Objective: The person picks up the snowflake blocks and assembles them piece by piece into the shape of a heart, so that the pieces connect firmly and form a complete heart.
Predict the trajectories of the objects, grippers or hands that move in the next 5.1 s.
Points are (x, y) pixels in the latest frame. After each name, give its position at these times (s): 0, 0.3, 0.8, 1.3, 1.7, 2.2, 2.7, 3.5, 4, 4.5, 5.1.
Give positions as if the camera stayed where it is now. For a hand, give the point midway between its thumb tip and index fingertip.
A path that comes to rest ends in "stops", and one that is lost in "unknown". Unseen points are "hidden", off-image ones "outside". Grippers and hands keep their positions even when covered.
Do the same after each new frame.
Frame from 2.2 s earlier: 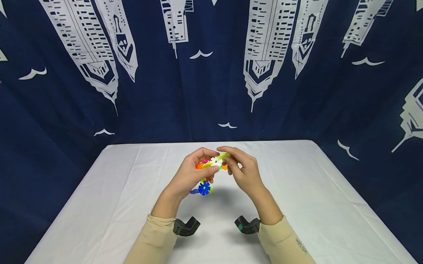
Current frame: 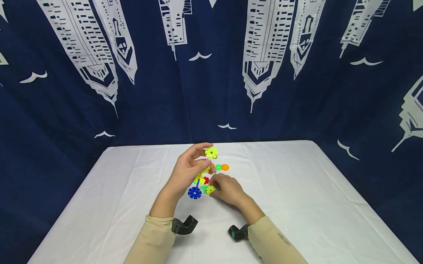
multicolored snowflake block chain: (202, 172) (201, 172) (201, 172) (204, 174) (204, 171) (204, 171) (204, 171) (204, 169) (203, 174) (194, 172) (191, 169)
yellow snowflake block: (211, 190) (213, 186) (217, 172) (227, 157) (234, 152) (231, 156) (229, 158) (224, 156) (223, 157) (207, 158) (200, 149)
left hand: (216, 153) (214, 152) (214, 153) (221, 162) (225, 163) (225, 165) (226, 167) (224, 164) (217, 157) (208, 155) (206, 155)
right hand: (215, 191) (216, 188) (221, 173) (231, 157) (237, 149) (235, 153) (233, 154) (230, 154) (228, 153) (223, 149) (199, 190)

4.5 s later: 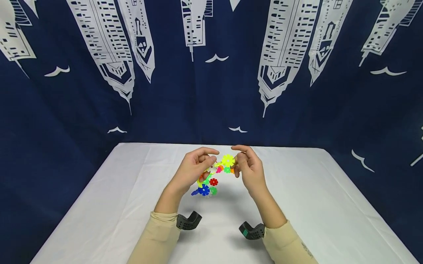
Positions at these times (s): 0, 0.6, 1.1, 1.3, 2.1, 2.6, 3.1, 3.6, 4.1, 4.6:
yellow snowflake block: (228, 161) (220, 151) (221, 150) (220, 152) (225, 157) (225, 159) (226, 161) (226, 161) (225, 161) (219, 159)
white snowflake block: hidden hidden (214, 192) (215, 191) (238, 154) (240, 153) (236, 155) (235, 156) (231, 157) (225, 153)
left hand: (222, 156) (219, 156) (221, 157) (223, 158) (230, 157) (233, 160) (233, 163) (234, 163) (234, 164) (228, 159)
right hand: (236, 152) (209, 191) (215, 196) (218, 193) (239, 155) (241, 153) (237, 155) (237, 156) (234, 157) (232, 156)

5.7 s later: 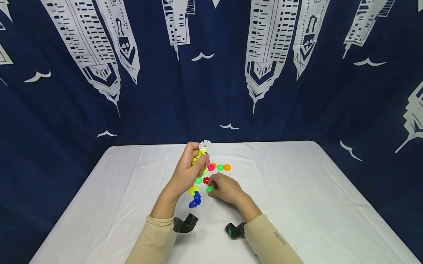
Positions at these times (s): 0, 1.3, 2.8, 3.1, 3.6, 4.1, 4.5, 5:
white snowflake block: (205, 146) (211, 151) (217, 160) (218, 160) (209, 154) stops
green snowflake block: (210, 189) (235, 148) (221, 155) (223, 154) (215, 149) stops
left hand: (210, 154) (217, 154) (223, 162) (223, 160) (217, 155) stops
right hand: (214, 191) (236, 146) (224, 152) (225, 151) (228, 149) (211, 171) (210, 178) (211, 185)

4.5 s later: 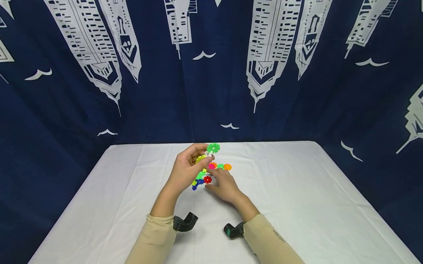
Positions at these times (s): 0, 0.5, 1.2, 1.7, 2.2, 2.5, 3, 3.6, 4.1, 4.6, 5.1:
multicolored snowflake block chain: (200, 168) (201, 169) (201, 171) (200, 173) (206, 178) (207, 176) (206, 173) (205, 174) (206, 175) (214, 171) (220, 148)
white snowflake block: (210, 154) (210, 155) (208, 156) (208, 158) (215, 163) (216, 164) (216, 164) (215, 164) (214, 164) (225, 157) (244, 141)
green snowflake block: (213, 148) (214, 148) (212, 150) (212, 150) (219, 155) (221, 157) (221, 159) (220, 160) (219, 158) (231, 150) (252, 138)
red snowflake block: (208, 180) (210, 183) (216, 169) (223, 155) (230, 148) (230, 149) (228, 150) (227, 150) (226, 150) (240, 147) (265, 140)
left hand: (215, 153) (216, 154) (217, 155) (218, 153) (224, 158) (227, 161) (227, 164) (227, 164) (226, 163) (220, 159) (214, 160)
right hand: (210, 178) (212, 184) (216, 171) (225, 152) (231, 147) (231, 149) (230, 150) (227, 150) (224, 152) (239, 148) (260, 138)

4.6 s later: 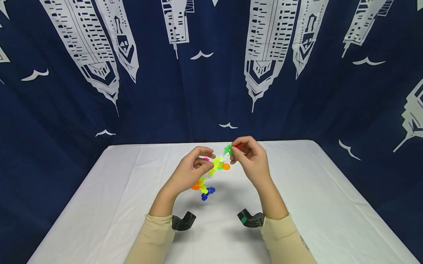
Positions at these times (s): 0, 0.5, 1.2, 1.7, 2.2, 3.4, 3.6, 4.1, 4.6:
multicolored snowflake block chain: (211, 171) (218, 147) (210, 154) (219, 161) (226, 162) (233, 161) (233, 162) (233, 166) (231, 166)
white snowflake block: (223, 157) (242, 140) hidden hidden hidden hidden hidden hidden hidden
green snowflake block: (229, 150) (250, 138) (231, 162) (235, 182) (231, 192) (227, 185) (230, 185) (230, 188) (230, 189)
red snowflake block: (237, 147) (261, 139) (234, 166) (239, 186) (232, 197) (225, 190) (229, 190) (229, 194) (229, 194)
green snowflake block: (198, 179) (198, 179) (198, 179) (198, 179) (198, 179) (198, 179) (197, 179) (196, 173) (198, 159)
left hand: (218, 159) (213, 159) (209, 156) (215, 160) (210, 159) (202, 179) (201, 179) (200, 171) (202, 157)
right hand: (236, 148) (258, 137) (243, 147) (220, 161) (218, 160) (230, 151) (229, 151) (226, 152) (222, 156)

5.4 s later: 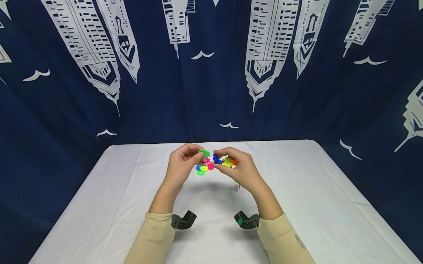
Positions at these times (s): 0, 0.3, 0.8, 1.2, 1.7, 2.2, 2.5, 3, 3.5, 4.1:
multicolored snowflake block chain: (229, 163) (229, 163) (230, 163) (230, 163) (232, 164) (235, 167) stops
green snowflake block: hidden hidden hidden hidden (242, 184) (237, 194) stops
red snowflake block: hidden hidden hidden hidden (244, 189) (236, 199) stops
green snowflake block: (205, 154) (208, 156) (211, 155) (213, 157) (214, 155) (217, 153) stops
left hand: (209, 153) (212, 155) (214, 156) (215, 157) (216, 156) (204, 156) (204, 163) (208, 167) (208, 172) (207, 172)
right hand: (219, 160) (219, 161) (220, 162) (220, 163) (221, 161) (223, 155) stops

